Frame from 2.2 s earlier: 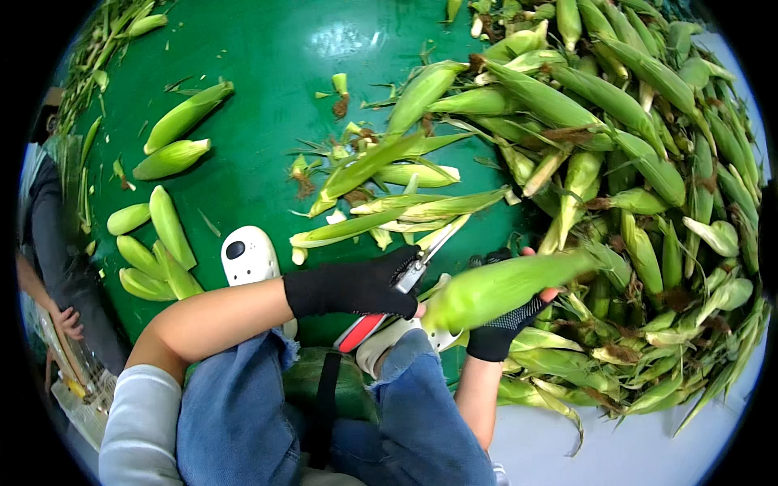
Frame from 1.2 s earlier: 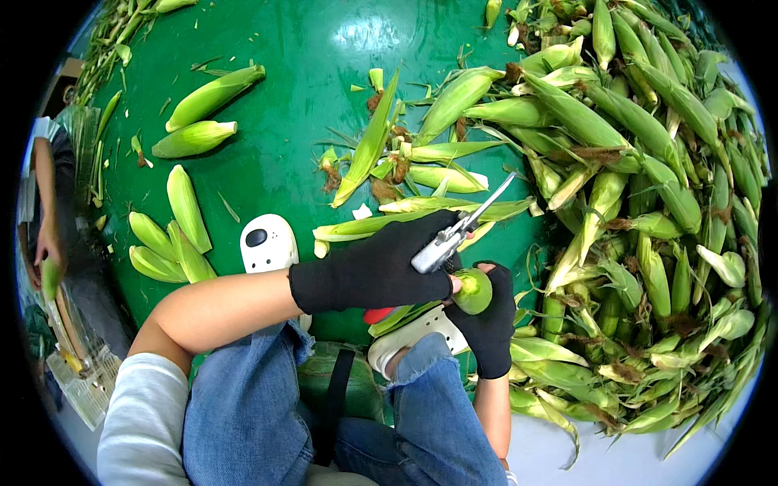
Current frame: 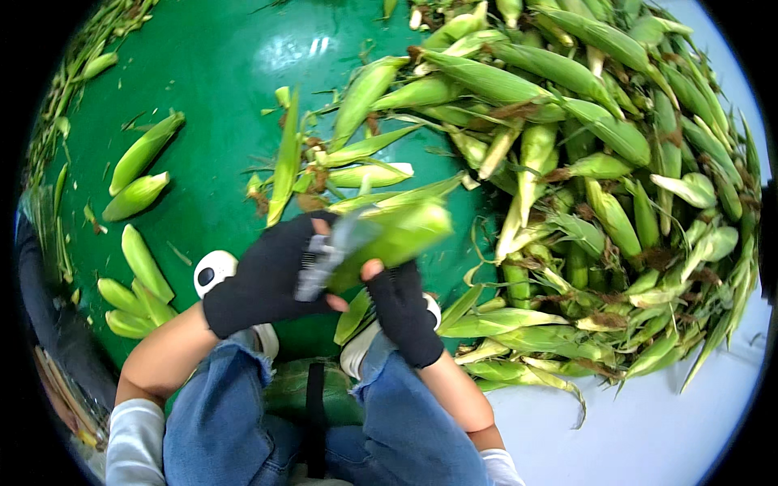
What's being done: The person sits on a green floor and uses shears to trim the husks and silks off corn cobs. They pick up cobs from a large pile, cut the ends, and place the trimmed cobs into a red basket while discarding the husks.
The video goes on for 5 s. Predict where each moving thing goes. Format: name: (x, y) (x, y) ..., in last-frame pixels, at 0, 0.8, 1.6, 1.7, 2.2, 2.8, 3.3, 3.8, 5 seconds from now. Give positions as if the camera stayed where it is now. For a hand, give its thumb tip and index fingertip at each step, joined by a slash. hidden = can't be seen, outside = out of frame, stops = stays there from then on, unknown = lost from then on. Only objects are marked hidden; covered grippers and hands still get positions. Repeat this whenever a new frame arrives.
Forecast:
red-handled pruning shears: (319, 261) (245, 219) (348, 210) (321, 262) (318, 265) (348, 262) (306, 257) (345, 299) (256, 254)
green corn cob: (391, 239) (106, 287) (106, 287) (106, 287) (106, 287) (106, 287) hidden hidden hidden
green corn cob: (536, 158) (487, 161) (449, 213) (474, 223) (491, 270) (428, 232) (455, 258) (466, 255) (404, 256)
left hand: (341, 312)/(329, 229) (266, 236)/(261, 204) (346, 244)/(345, 177) (347, 287)/(344, 236) (341, 264)/(339, 248) (364, 309)/(350, 237) (331, 265)/(338, 231) (363, 304)/(368, 285) (260, 269)/(275, 233)
right hand: (352, 270)/(375, 229) (437, 229)/(438, 227) (453, 215)/(464, 193) (513, 241)/(507, 221) (505, 275)/(499, 249) (452, 235)/(449, 216) (509, 257)/(473, 221) (494, 261)/(484, 237) (408, 296)/(428, 248)

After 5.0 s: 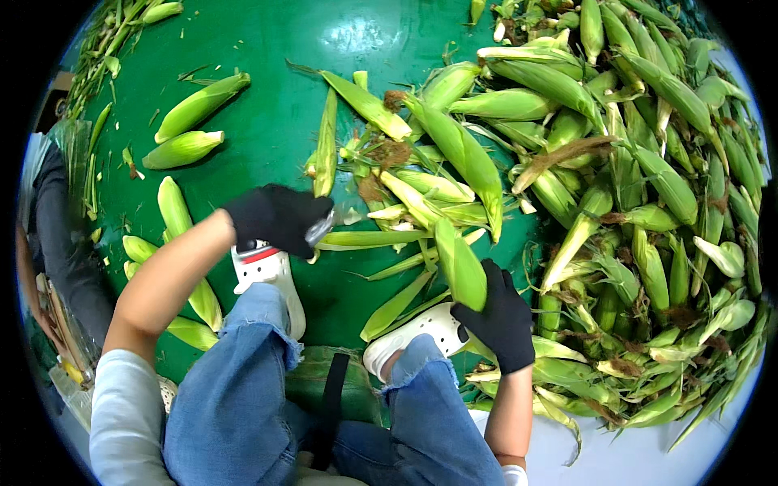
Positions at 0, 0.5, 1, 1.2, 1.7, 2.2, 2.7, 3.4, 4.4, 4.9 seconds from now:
red-handled pruning shears: (304, 234) (170, 232) (175, 226) (342, 287) (386, 280) (392, 234) (333, 191) (384, 264) (338, 214) (148, 253)
green corn cob: (462, 267) (205, 205) (146, 235) stops
green corn cob: (459, 152) (457, 138) (551, 176) (567, 247) (530, 296) (477, 263) (502, 275) (513, 256) (436, 208) (144, 224)
left hand: (306, 252)/(327, 217) (176, 188)/(200, 180) (184, 233)/(170, 209) (349, 292)/(369, 264) (408, 277)/(407, 265) (414, 253)/(408, 212) (321, 203)/(331, 163) (388, 297)/(402, 254) (355, 255)/(362, 183) (130, 227)/(136, 221)
right hand: (453, 307)/(482, 261) (445, 174)/(463, 150) (511, 190)/(550, 175) (585, 260)/(585, 241) (542, 322)/(536, 291) (539, 286)/(510, 255) (555, 277)/(529, 253) (501, 264)/(524, 236) (372, 256)/(424, 190) (569, 224)/(554, 226)

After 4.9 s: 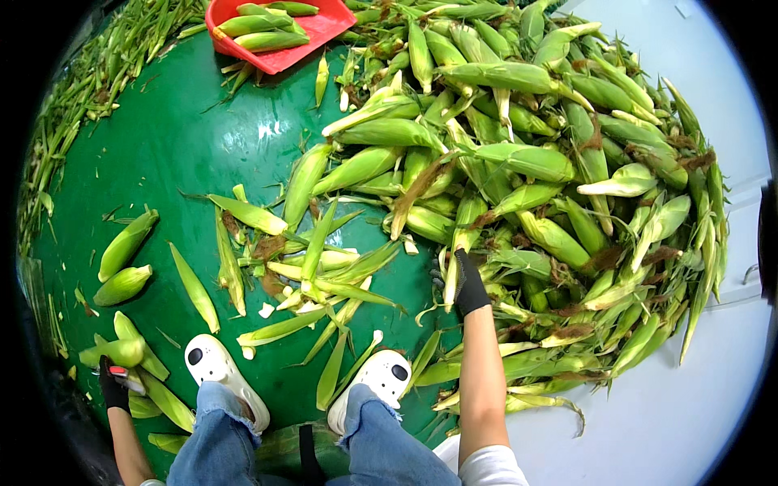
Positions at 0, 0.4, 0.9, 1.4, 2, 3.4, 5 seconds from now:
red-handled pruning shears: (125, 379) (250, 283) (289, 258) (307, 335) (301, 351) (304, 324) (301, 315)
green corn cob: (115, 352) (102, 311) stops
green corn cob: (467, 225) (367, 264) (318, 248) (412, 297) (421, 317) (402, 307) (359, 297)
left hand: (105, 357)/(108, 351) (268, 297)/(258, 259) (303, 286)/(292, 228) (315, 348)/(326, 323) (310, 339)/(329, 332) (319, 351)/(300, 301) (302, 347)/(305, 285)
right hand: (458, 247)/(446, 255) (341, 339)/(344, 339) (347, 249)/(349, 231) (469, 305)/(450, 280) (493, 325)/(472, 272) (409, 318)/(413, 298) (377, 350)/(390, 291)

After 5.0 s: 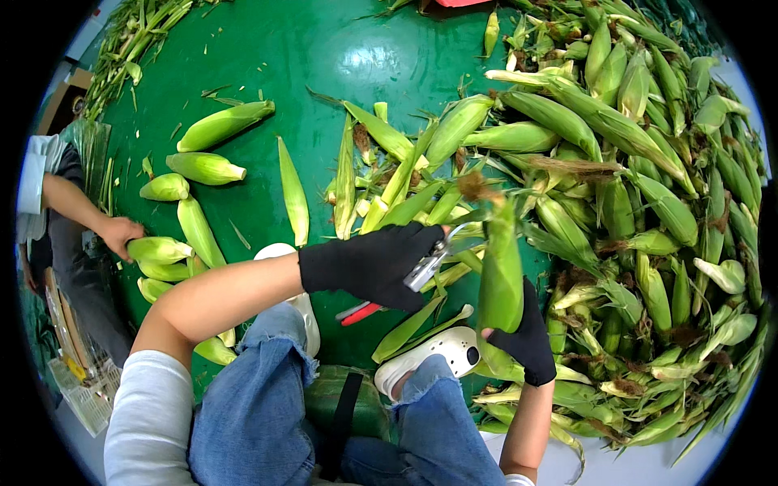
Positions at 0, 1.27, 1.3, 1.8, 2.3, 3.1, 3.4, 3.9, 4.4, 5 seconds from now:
red-handled pruning shears: (425, 267) (460, 253) (460, 242) (421, 251) (418, 193) (171, 278) (168, 290) (325, 236) (385, 273) (403, 280)
green corn cob: (501, 273) (485, 269) (484, 271) (473, 279) (450, 280) (194, 232) (169, 226) stops
green corn cob: (563, 228) (563, 228) (563, 228) (563, 228) (563, 228) (563, 228) (563, 228) (535, 225) (455, 304) (520, 278)
left hand: (413, 303)/(442, 235) (456, 291)/(472, 219) (454, 278)/(466, 215) (426, 280)/(437, 226) (401, 199)/(411, 167) (187, 251)/(190, 236) (163, 272)/(156, 261) (338, 258)/(349, 226) (419, 288)/(422, 271) (416, 317)/(426, 268)
right hand: (486, 333)/(517, 275) (471, 315)/(497, 252) (469, 315)/(495, 252) (508, 287)/(471, 265) (480, 286)/(449, 260) (442, 282)/(450, 254) (548, 274)/(559, 261) (526, 251)/(550, 234) (489, 308)/(476, 285) (554, 285)/(536, 266)

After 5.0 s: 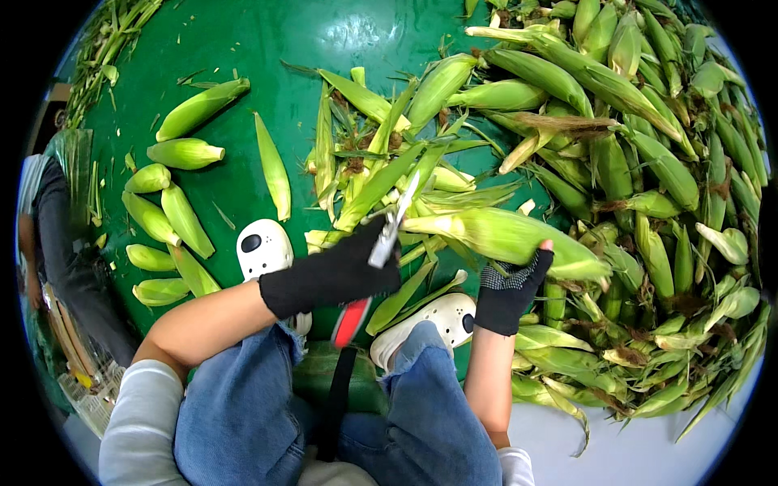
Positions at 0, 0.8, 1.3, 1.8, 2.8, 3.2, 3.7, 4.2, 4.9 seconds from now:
red-handled pruning shears: (383, 247) (374, 208) (402, 250) (380, 307) (412, 257) (380, 268) (379, 213) (387, 204) (381, 204)
green corn cob: (511, 238) (486, 271) (490, 247) (518, 258) (467, 271) (456, 257) (462, 272) (429, 243) (434, 243)
left hand: (399, 286)/(408, 232) (398, 235)/(392, 201) (399, 278)/(410, 224) (395, 295)/(407, 285) (390, 295)/(436, 229) (366, 299)/(394, 241) (398, 250)/(403, 194) (413, 217)/(408, 198) (403, 251)/(410, 203)
right hand: (549, 245)/(528, 226) (534, 268)/(515, 229) (501, 258)/(511, 229) (536, 263)/(530, 248) (465, 309)/(482, 263) (457, 300)/(483, 254) (442, 301)/(477, 258) (417, 262)/(451, 234) (386, 279)/(389, 244)

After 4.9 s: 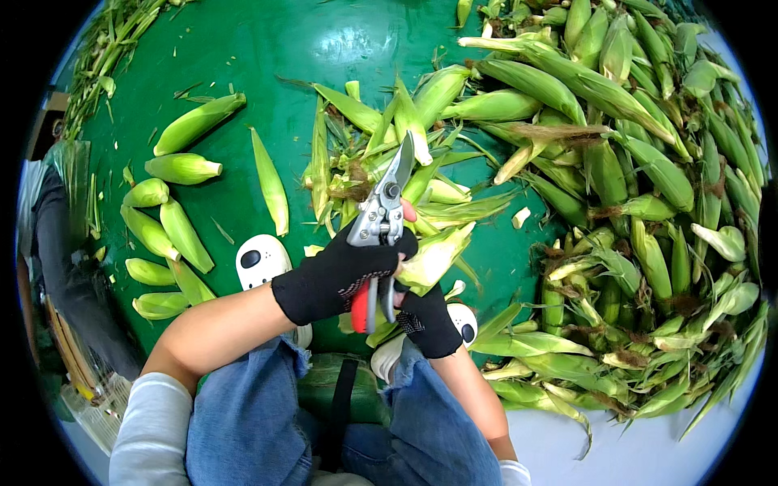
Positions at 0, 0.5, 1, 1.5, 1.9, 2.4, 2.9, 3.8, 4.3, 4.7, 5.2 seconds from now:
red-handled pruning shears: (379, 221) (403, 232) (382, 218) (387, 224) (384, 271) (154, 285) (154, 238) (390, 302) (383, 307) (388, 305) (415, 259)
green corn cob: (432, 259) (403, 287) (425, 269) (432, 262) (389, 279) (169, 260) (167, 261) (159, 266) stops
green corn cob: (525, 345) (525, 345) (525, 345) (525, 345) (525, 345) (525, 345) (543, 342) (518, 273) (522, 270) (515, 271) (464, 249)
left hand: (402, 267)/(408, 219) (402, 271)/(417, 212) (402, 245)/(410, 218) (412, 263)/(406, 205) (379, 316)/(378, 240) (172, 297)/(150, 278) (165, 253)/(145, 229) (409, 302)/(415, 289) (393, 318)/(403, 299) (409, 300)/(417, 286) (402, 295)/(427, 228)
right hand: (385, 292)/(387, 258) (387, 320)/(405, 253) (388, 299)/(394, 262) (406, 283)/(412, 261) (458, 239)/(430, 230) (505, 287)/(497, 286) (502, 340)/(501, 327) (554, 299)/(557, 267) (562, 285)/(548, 261) (546, 285)/(534, 261) (461, 290)/(491, 250)

